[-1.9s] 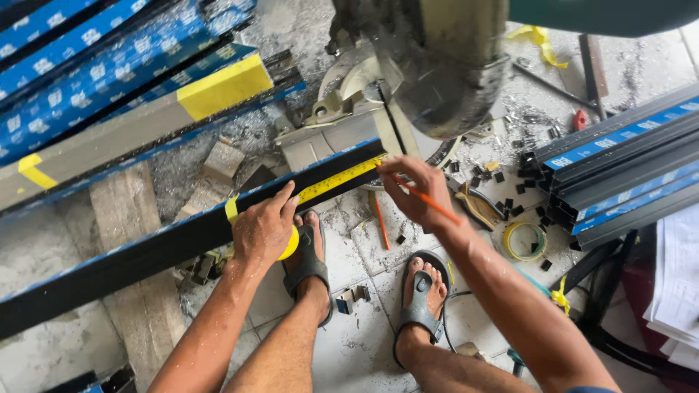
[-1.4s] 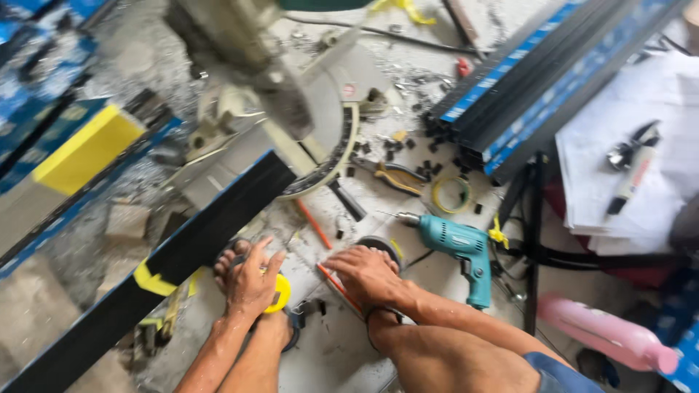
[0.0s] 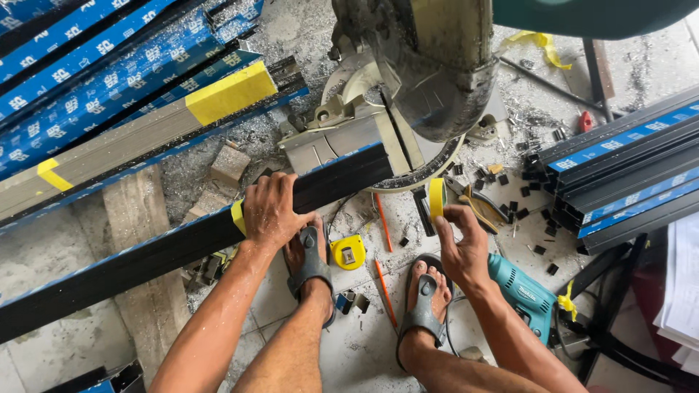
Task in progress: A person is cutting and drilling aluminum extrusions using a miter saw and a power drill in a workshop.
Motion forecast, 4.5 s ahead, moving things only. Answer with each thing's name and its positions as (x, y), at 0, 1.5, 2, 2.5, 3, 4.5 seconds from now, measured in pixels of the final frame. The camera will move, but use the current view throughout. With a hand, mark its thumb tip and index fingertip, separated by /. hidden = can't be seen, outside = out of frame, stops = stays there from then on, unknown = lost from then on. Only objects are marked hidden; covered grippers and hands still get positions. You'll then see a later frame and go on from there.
black aluminum extrusion bundle: (197, 239) (209, 234) (209, 235) (206, 235) (205, 235) (222, 231)
roll of yellow masking tape: (437, 201) (445, 180) (454, 229) (454, 229) hidden (439, 235)
yellow and black pliers: (478, 205) (478, 205) (473, 200) (470, 198) (413, 193) (482, 203)
left hand: (316, 215)/(294, 177) (307, 202)/(289, 181) (309, 199)/(285, 183) (309, 199)/(285, 183) (308, 198)/(285, 183) (241, 229)/(239, 236)
right hand: (438, 217)/(438, 212) (423, 186)/(442, 179) (475, 215)/(486, 191) (468, 216)/(467, 202) (419, 211)/(414, 188) (434, 256)/(450, 236)

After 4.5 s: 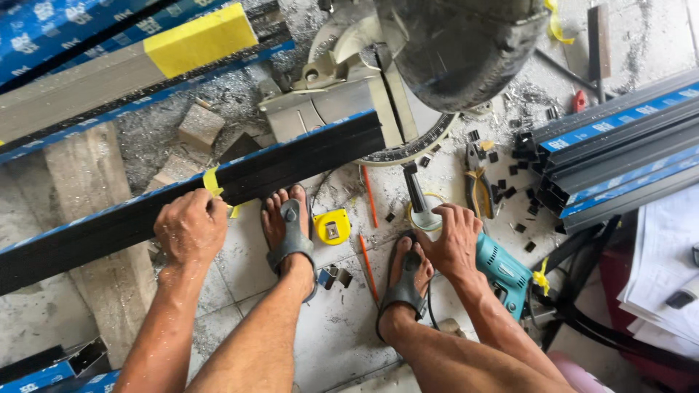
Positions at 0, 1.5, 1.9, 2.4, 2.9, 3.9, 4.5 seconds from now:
black aluminum extrusion bundle: (191, 202) (175, 202) stops
roll of yellow masking tape: (426, 212) (358, 224) (372, 225) (353, 218) (347, 219) (353, 200) (346, 199)
left hand: (213, 199)/(210, 207) (366, 256)/(368, 189) (359, 258)/(371, 216) (366, 241)/(363, 233) (364, 244)/(358, 236) (355, 191)/(351, 192) (308, 126)/(305, 125)
right hand: (418, 233)/(435, 213) (374, 245)/(375, 186) (359, 261)/(384, 182) (366, 235)/(375, 194) (368, 233)/(376, 196) (349, 222)/(361, 174) (333, 180)/(330, 193)

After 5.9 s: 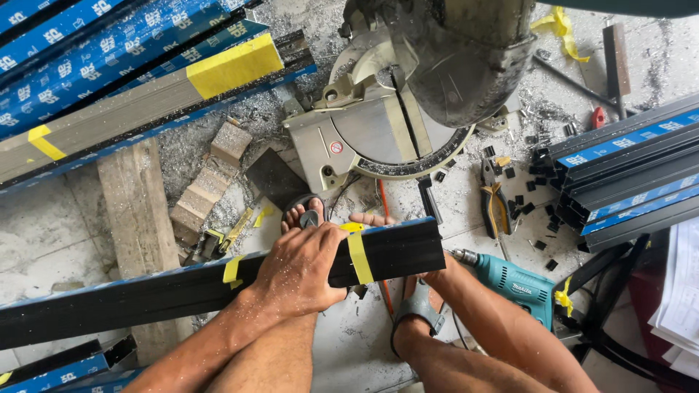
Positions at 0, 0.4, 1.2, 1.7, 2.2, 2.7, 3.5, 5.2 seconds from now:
black aluminum extrusion bundle: (218, 288) (216, 289) (210, 275) (217, 240) (220, 278) (217, 261) (222, 246) (222, 181)
roll of yellow masking tape: hidden (346, 225) (356, 200) (375, 248) (361, 216) (368, 199) (373, 245) (391, 241)
Makita miter saw: (448, 71) (448, 71) (448, 71) (448, 71) (448, 71) (448, 71) (448, 71) (461, 32)
left hand: (348, 281)/(344, 237) (355, 282)/(339, 248) (354, 272)/(341, 235) (336, 231)/(329, 187) (343, 282)/(338, 229) (354, 254)/(338, 210) (350, 243)/(337, 196) (320, 168)/(282, 126)
right hand: (382, 216)/(351, 214) (395, 175)/(351, 191) (348, 171)/(335, 159) (369, 246)/(377, 248) (385, 211)/(357, 197) (357, 174)/(348, 167) (366, 240)/(372, 222) outside

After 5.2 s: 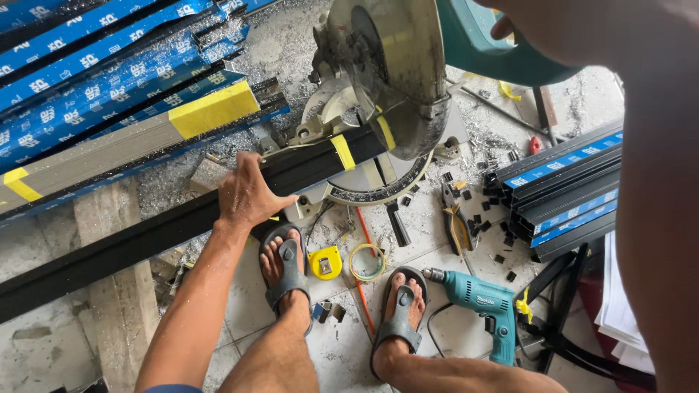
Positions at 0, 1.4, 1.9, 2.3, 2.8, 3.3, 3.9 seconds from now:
black aluminum extrusion bundle: (202, 214) (174, 215) stops
Makita miter saw: (402, 87) (395, 95) stops
right hand: outside/(496, 38) (482, 138)/(518, 38) (481, 140)/(518, 38) (481, 144)/(519, 47) (480, 142)/(521, 55) stops

